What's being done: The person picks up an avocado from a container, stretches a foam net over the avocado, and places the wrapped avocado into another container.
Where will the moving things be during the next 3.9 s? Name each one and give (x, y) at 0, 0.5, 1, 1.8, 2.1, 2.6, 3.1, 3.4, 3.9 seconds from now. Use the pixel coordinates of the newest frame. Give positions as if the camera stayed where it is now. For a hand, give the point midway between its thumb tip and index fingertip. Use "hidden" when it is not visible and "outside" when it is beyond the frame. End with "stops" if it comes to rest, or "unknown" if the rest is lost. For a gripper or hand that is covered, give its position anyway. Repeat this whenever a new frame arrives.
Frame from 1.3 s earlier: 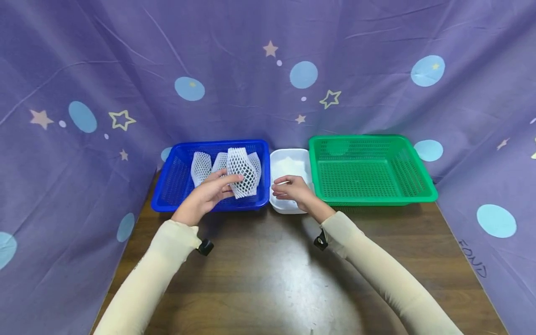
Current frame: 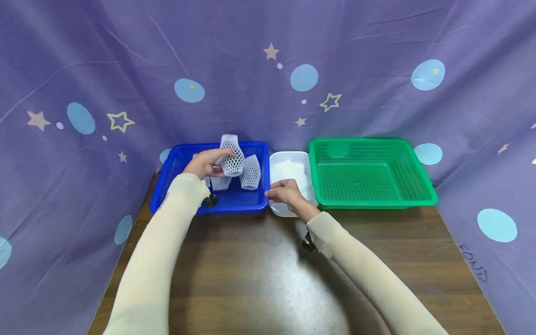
avocado wrapped in white foam net: (232, 155) (229, 163) (228, 168) (228, 180) (230, 183) (232, 185) stops
left hand: (222, 155) (225, 163) (222, 169) (218, 180) (220, 185) stops

